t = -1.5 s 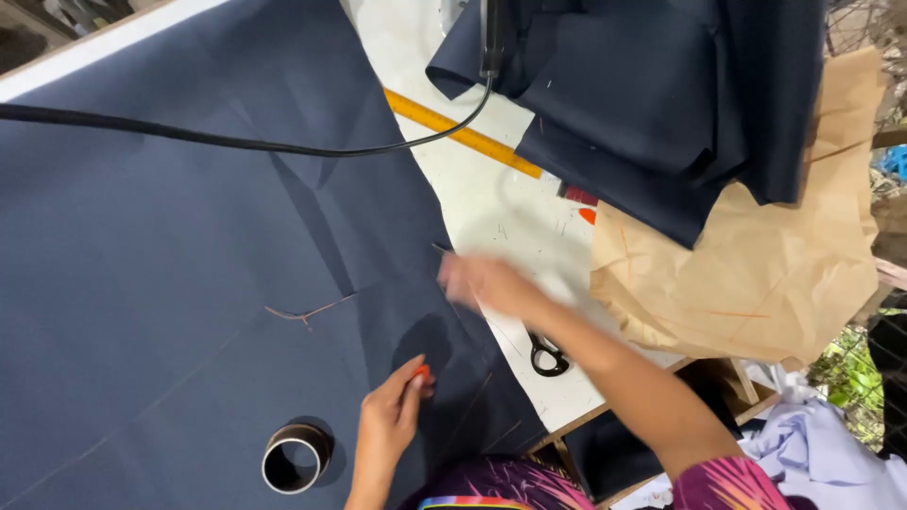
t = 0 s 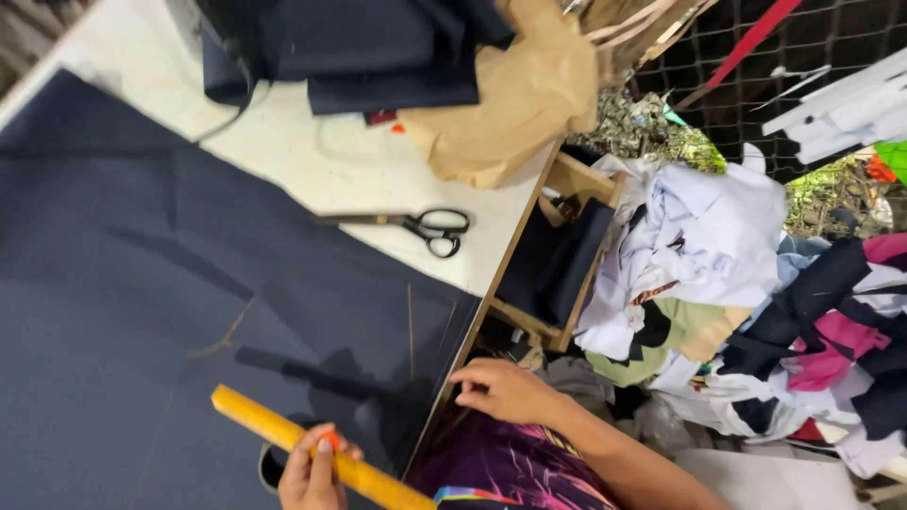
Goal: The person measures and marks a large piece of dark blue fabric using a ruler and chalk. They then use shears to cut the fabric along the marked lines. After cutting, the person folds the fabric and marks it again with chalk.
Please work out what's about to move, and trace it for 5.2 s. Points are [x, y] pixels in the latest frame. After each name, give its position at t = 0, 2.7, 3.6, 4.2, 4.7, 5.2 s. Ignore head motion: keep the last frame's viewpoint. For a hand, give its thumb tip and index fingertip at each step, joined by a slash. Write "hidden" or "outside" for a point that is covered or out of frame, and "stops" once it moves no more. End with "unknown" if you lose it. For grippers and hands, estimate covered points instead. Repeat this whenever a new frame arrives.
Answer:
yellow ruler: [323, 452] hidden [354, 328] [354, 313] [361, 328] [361, 328]
orange tailor's chalk: [330, 441] hidden [392, 329] [331, 419] [372, 405] [426, 368]
crumpled brown pattern paper: [510, 113] [464, 116] [457, 142] stops
left hand: [326, 440]/[331, 428] [324, 305]/[321, 297] [385, 331]/[391, 322] [328, 419]/[326, 405] [373, 412]/[367, 396] [433, 370]/[431, 364]
right hand: [458, 398]/[447, 383] [492, 116]/[502, 84] [429, 337]/[405, 311] [409, 353]/[396, 345] [434, 260]/[437, 230] [429, 370]/[413, 357]

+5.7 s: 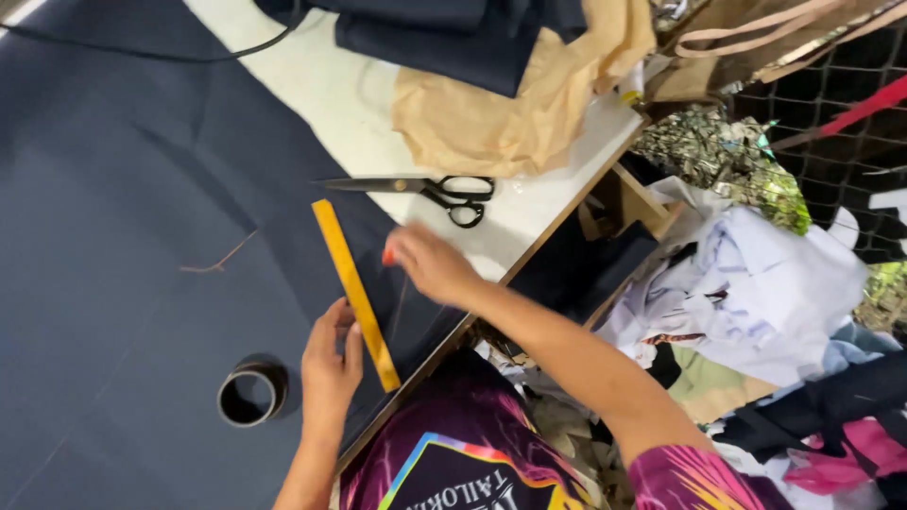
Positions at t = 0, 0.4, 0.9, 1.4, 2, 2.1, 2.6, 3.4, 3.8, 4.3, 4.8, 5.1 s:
yellow ruler: [356, 295] [358, 304] [353, 314] [356, 307] [366, 318] [365, 318] [386, 313] [381, 317] [387, 313] stops
orange tailor's chalk: [388, 255] [422, 177] [426, 180] hidden hidden hidden hidden hidden [420, 275] [402, 306] [411, 336] [416, 354]
large dark blue fabric: [184, 255] [184, 255] [184, 255] [184, 255] [192, 293] [187, 295] [185, 302] [186, 295] [185, 293] [184, 303] [183, 313] [183, 319]
left hand: [358, 327]/[344, 300] [377, 362]/[361, 316] [372, 347]/[353, 316] [351, 338]/[338, 307] [345, 343]/[346, 298] [350, 373]/[363, 313] [367, 373]/[385, 307] [367, 375]/[385, 305] [368, 373]/[381, 319] stops
right hand: [393, 249]/[391, 254] [426, 168]/[426, 172] [432, 174]/[431, 172] [513, 323]/[513, 321] [442, 310]/[460, 300] [442, 307]/[458, 299] [435, 300]/[452, 296] [388, 279]/[390, 280] [401, 277]/[408, 266] [401, 307]/[404, 301] [403, 286]/[403, 293] [370, 420]/[372, 425]

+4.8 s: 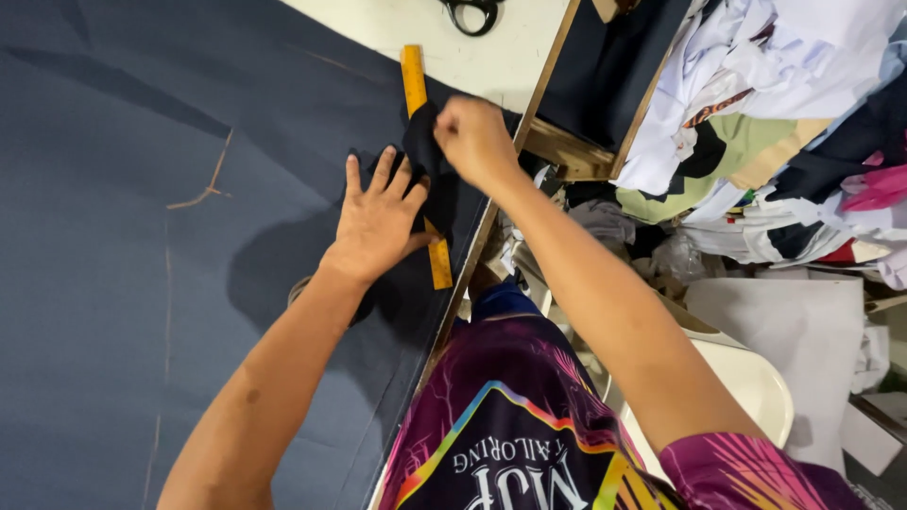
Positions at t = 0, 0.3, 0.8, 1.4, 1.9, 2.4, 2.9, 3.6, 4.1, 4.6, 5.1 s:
yellow ruler: [427, 167] [428, 165] [426, 161] [432, 139] [389, 136] [237, 268] [197, 216] [183, 188] [187, 186] [88, 264] [205, 277]
orange tailor's chalk: [465, 186] [478, 203] [500, 231] [492, 145] [493, 128] [445, 96] [202, 129] [184, 162] [195, 169] [437, 39] [419, 14]
large dark blue fabric: [213, 241] [216, 246] [173, 291] stops
left hand: [435, 239]/[426, 181] [437, 239]/[427, 181] [417, 209]/[401, 163] [436, 205]/[416, 201] [421, 204]/[413, 215] [286, 284]/[268, 275] [287, 244]/[200, 227] [282, 231]/[194, 191] [281, 230]/[196, 189] [258, 279]/[236, 264] [461, 274]/[446, 253]
right hand: [436, 131]/[438, 139] [458, 286]/[462, 290] [505, 223]/[496, 216] [495, 135]/[482, 138] [495, 119]/[483, 126] [444, 107]/[431, 99] [203, 136]/[186, 133] [195, 170]/[192, 176] [203, 172]/[198, 172] [440, 34]/[434, 27] [532, 123]/[518, 112]

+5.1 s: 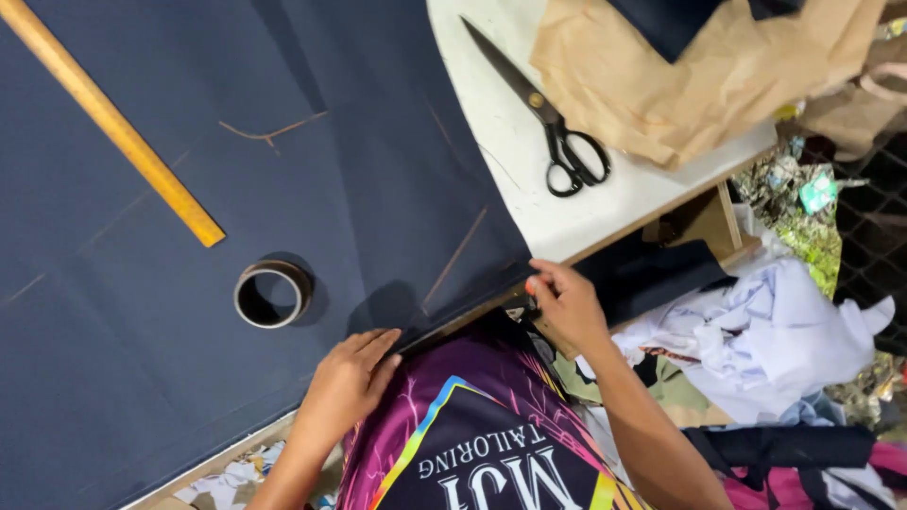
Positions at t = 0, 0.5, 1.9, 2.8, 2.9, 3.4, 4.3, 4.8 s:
orange tailor's chalk: [519, 151] [519, 124] stops
black-handled tailor's shears: [540, 105] [537, 99] [572, 349] [555, 320] [552, 312] [534, 279] [499, 206] [483, 174]
large dark blue fabric: [234, 213] [234, 213] [234, 213] [299, 224] [297, 221] [298, 218] [276, 210] [240, 211]
left hand: [397, 359]/[399, 331] outside [471, 262]/[471, 242] stops
right hand: [534, 282]/[531, 264] [577, 167]/[574, 146] [595, 404]/[574, 385] [560, 370]/[560, 358] [549, 361]/[551, 342] [536, 330]/[540, 312] [500, 256]/[510, 260] [480, 214]/[494, 223]

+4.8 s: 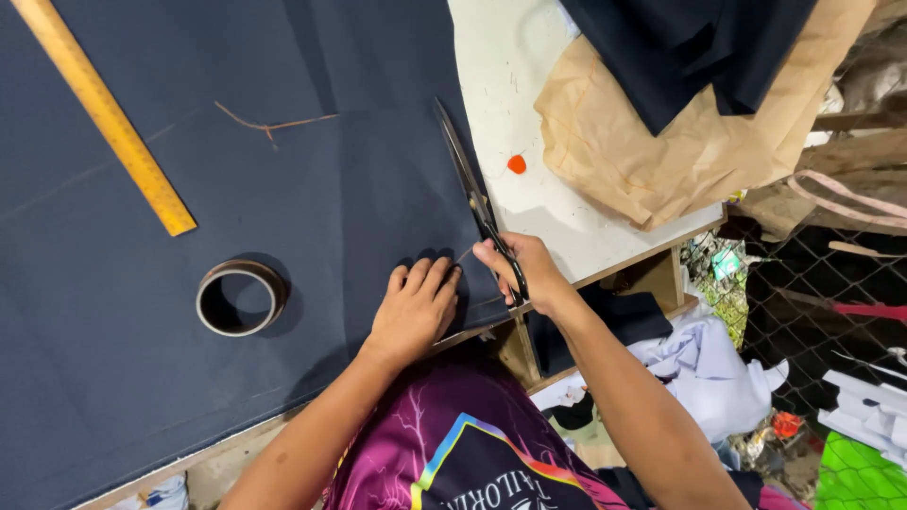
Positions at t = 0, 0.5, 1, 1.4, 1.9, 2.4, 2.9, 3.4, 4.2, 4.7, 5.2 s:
black-handled tailor's shears: [479, 207] [503, 232] [611, 281] [619, 283] [566, 271] [540, 285] [503, 308] [462, 319] [424, 344] [364, 365] [301, 387]
large dark blue fabric: [234, 205] [207, 257] [325, 327] [325, 327] [325, 343] [304, 361] [280, 377] [285, 351] [156, 370] [126, 345] [115, 327]
left hand: [455, 296]/[458, 270] [457, 294]/[459, 270] [552, 295]/[556, 269] [480, 316]/[513, 334] [488, 316]/[512, 326] [491, 317]/[511, 325] [493, 319]/[511, 328] [497, 318]/[512, 327] [385, 365]/[414, 371] [379, 374]/[409, 378] [372, 377]/[408, 385]
right hand: [474, 246]/[483, 256] [508, 269]/[519, 285] [640, 332]/[638, 319] [659, 310]/[638, 286] [611, 288]/[605, 270] [587, 302]/[579, 281] [552, 333]/[539, 305] [507, 347]/[499, 318] [463, 371]/[460, 354] [407, 400]/[404, 371] [347, 413]/[349, 398]

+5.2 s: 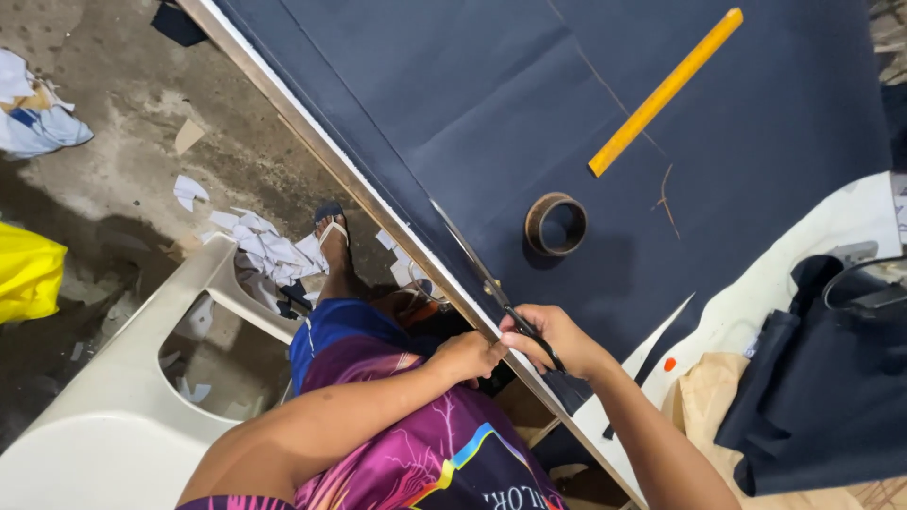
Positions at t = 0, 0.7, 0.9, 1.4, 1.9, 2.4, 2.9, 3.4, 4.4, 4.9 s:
black-handled tailor's shears: [495, 288] [470, 247] [455, 230] [419, 158] [394, 123] [340, 48] [303, 2] outside outside outside
large dark blue fabric: [581, 156] [570, 110] [546, 90] [543, 58] outside outside outside outside outside outside
left hand: [508, 338]/[494, 368] [430, 239]/[425, 282] [429, 244]/[424, 284] [427, 240]/[417, 279] [298, 75]/[289, 149] [295, 60]/[281, 131] [255, 25]/[245, 103] outside outside outside
right hand: [502, 339]/[503, 332] [475, 297]/[479, 294] [470, 272]/[464, 274] [421, 203]/[429, 213] [405, 172]/[407, 178] [343, 94]/[361, 112] [312, 53]/[325, 65] outside/[274, 12] outside outside/[221, 14]

